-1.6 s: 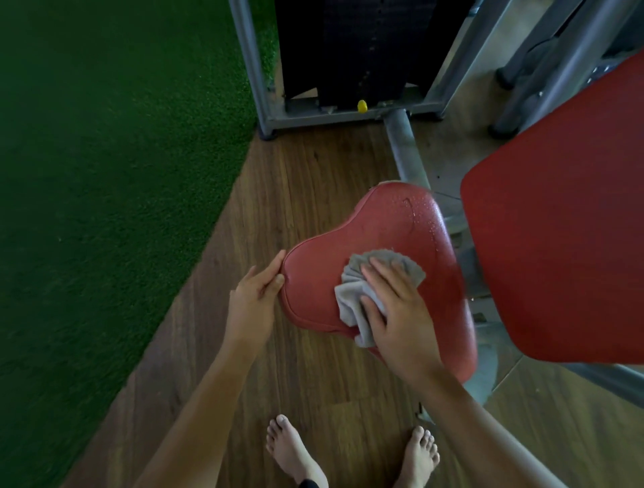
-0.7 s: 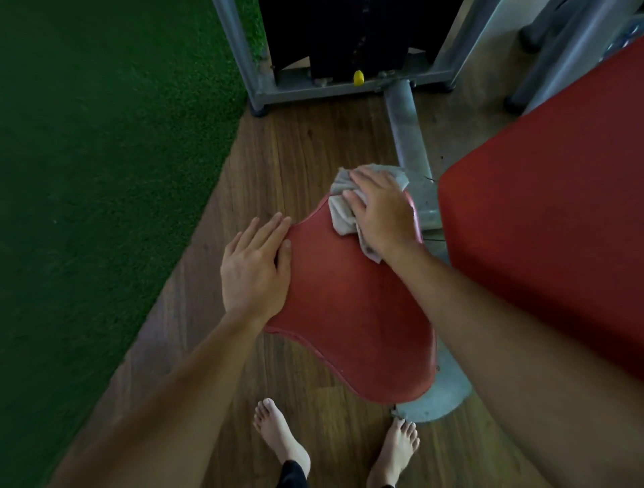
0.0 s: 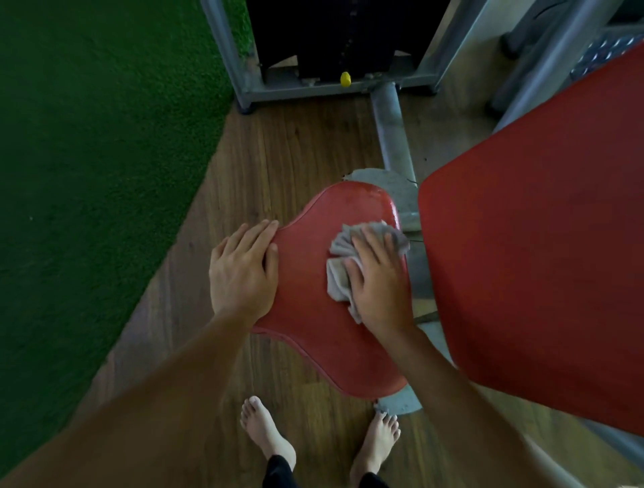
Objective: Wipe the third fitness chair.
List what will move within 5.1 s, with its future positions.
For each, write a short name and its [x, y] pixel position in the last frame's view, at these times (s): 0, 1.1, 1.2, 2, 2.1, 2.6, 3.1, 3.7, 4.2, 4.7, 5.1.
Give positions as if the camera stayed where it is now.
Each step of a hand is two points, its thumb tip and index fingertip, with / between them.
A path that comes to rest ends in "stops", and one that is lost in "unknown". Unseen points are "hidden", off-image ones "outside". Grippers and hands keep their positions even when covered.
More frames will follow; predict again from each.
gray cleaning cloth: [354, 262] [369, 211] [372, 225] [375, 238] [376, 228] [379, 265] [389, 280] [384, 294] [393, 338] [387, 368] [378, 358]
left hand: [269, 243]/[270, 224] [287, 232]/[281, 218] [286, 232]/[282, 217] [286, 233]/[283, 220] [286, 234]/[282, 220] [293, 234]/[288, 217] [292, 235]/[287, 217] [292, 235]/[287, 218] [295, 236]/[289, 217] [296, 245]/[298, 214] [292, 253]/[297, 220]
right hand: [350, 259]/[355, 234] [370, 198]/[385, 182] [375, 218]/[394, 200] [381, 221]/[399, 208] [382, 208]/[397, 197] [382, 258]/[405, 240] [398, 265]/[405, 249] [393, 283]/[410, 266] [406, 327]/[415, 302] [407, 354]/[416, 335] [387, 358]/[401, 334]

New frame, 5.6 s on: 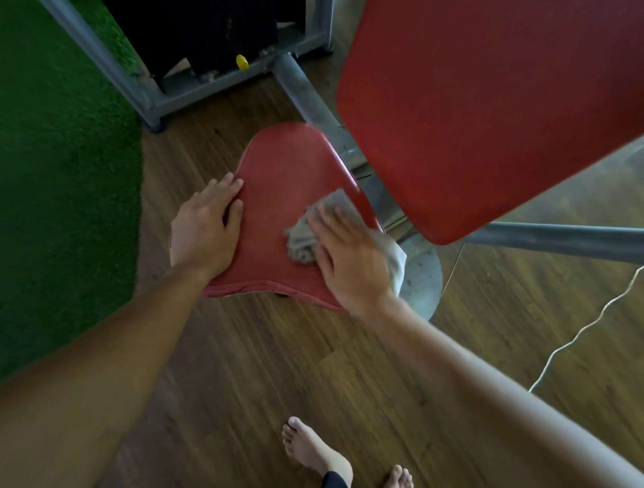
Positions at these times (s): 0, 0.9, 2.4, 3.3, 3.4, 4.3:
gray cleaning cloth: [327, 233] [331, 219] [316, 260] [200, 329] [188, 329] [241, 321]
left hand: [237, 201]/[237, 180] [240, 200]/[240, 181] [249, 232]/[263, 217] [238, 250]/[260, 230] [237, 248]/[261, 229] [238, 238]/[257, 231]
right hand: [316, 244]/[314, 217] [321, 217]/[324, 189] [300, 246]/[314, 217] [208, 313]/[219, 301] [198, 313]/[207, 300] [263, 297]/[266, 299]

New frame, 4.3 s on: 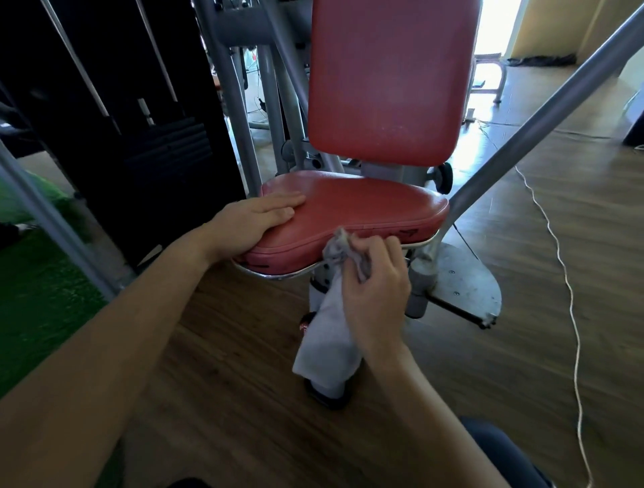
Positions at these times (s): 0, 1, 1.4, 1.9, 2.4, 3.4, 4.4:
gray cleaning cloth: [332, 312] [349, 292] [342, 292] [353, 271] [431, 234] [391, 274] [423, 251]
left hand: [292, 210]/[307, 197] [320, 199]/[330, 190] [320, 201]/[331, 189] [324, 200]/[333, 186] [362, 199]/[341, 200] [347, 196]/[345, 182] [351, 192]/[343, 183]
right hand: [344, 256]/[348, 252] [373, 244]/[379, 243] [371, 245]/[375, 244] [364, 245]/[365, 240] [433, 224]/[439, 217] [411, 240]/[414, 235] [444, 217]/[445, 214]

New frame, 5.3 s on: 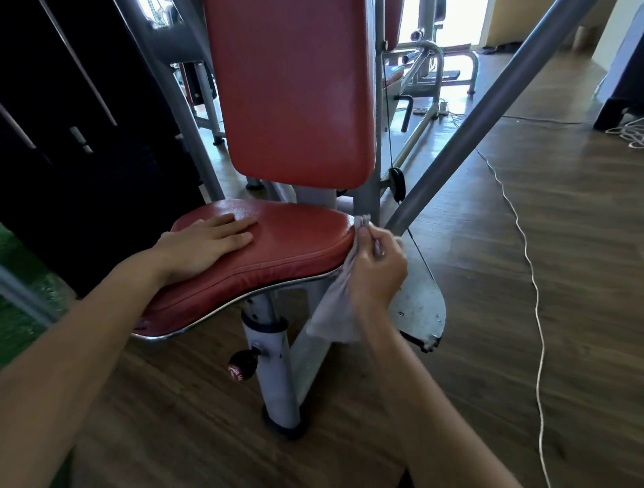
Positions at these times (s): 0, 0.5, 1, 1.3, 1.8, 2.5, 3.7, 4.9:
gray cleaning cloth: [342, 287] [335, 279] [299, 244] [300, 259] [240, 274] [267, 283] [198, 270] [123, 333]
left hand: [250, 233]/[255, 216] [251, 230]/[257, 214] [216, 218]/[233, 206] [199, 239]/[219, 238] [176, 224]/[190, 216] [258, 252]/[240, 242] [198, 238]/[204, 231] [115, 327]/[78, 303]
right hand: [363, 228]/[362, 227] [359, 228]/[358, 229] [263, 162]/[268, 158] [263, 217]/[267, 202] [219, 223]/[212, 215] [282, 224]/[276, 232] [287, 236]/[290, 218] [140, 267]/[141, 247]

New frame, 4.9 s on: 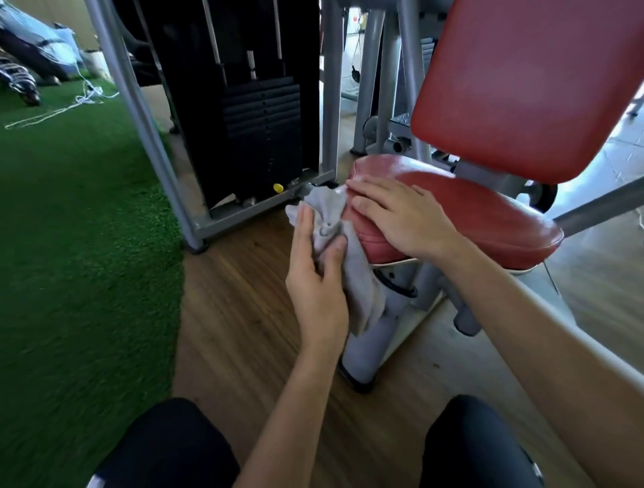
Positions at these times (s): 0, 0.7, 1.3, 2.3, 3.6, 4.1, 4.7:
gray cleaning cloth: [337, 247] [321, 235] [287, 239] [304, 175] [328, 219] [324, 226] [335, 204]
left hand: [337, 239]/[307, 209] [304, 214]/[305, 194] [266, 219]/[257, 195] [295, 150]/[305, 138] [333, 200]/[342, 195] [332, 215]/[335, 192] [334, 188]/[345, 180]
right hand: [356, 195]/[347, 178] [354, 193]/[345, 178] [357, 199]/[363, 181] [364, 181]/[390, 166] [371, 197]/[391, 182] [370, 194]/[387, 178] [370, 186]/[389, 175]

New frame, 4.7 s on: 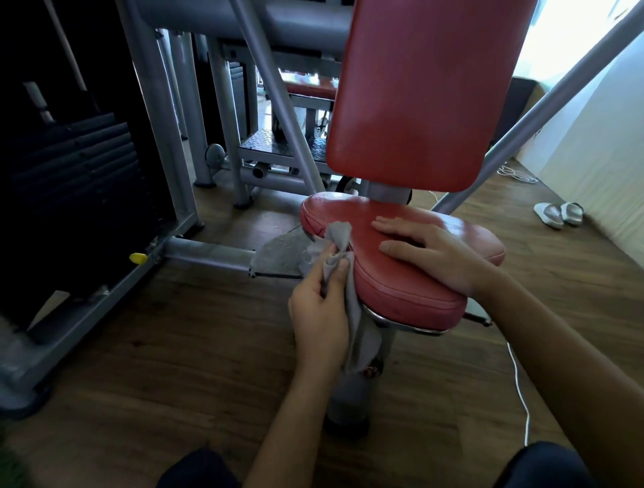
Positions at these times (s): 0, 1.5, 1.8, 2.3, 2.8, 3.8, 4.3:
gray cleaning cloth: [345, 277] [325, 263] [307, 236] [313, 249] [319, 220] [261, 233] [276, 218]
left hand: [344, 260]/[338, 244] [329, 240]/[313, 231] [302, 205]/[309, 212] [312, 231]/[298, 215] [329, 206]/[335, 197] [247, 202]/[255, 193] [271, 189]/[279, 188]
right hand: [384, 246]/[370, 223] [357, 222]/[355, 198] [357, 221]/[354, 198] [357, 221]/[354, 197] [353, 219]/[353, 195] [320, 200]/[341, 205] [312, 209]/[324, 192]

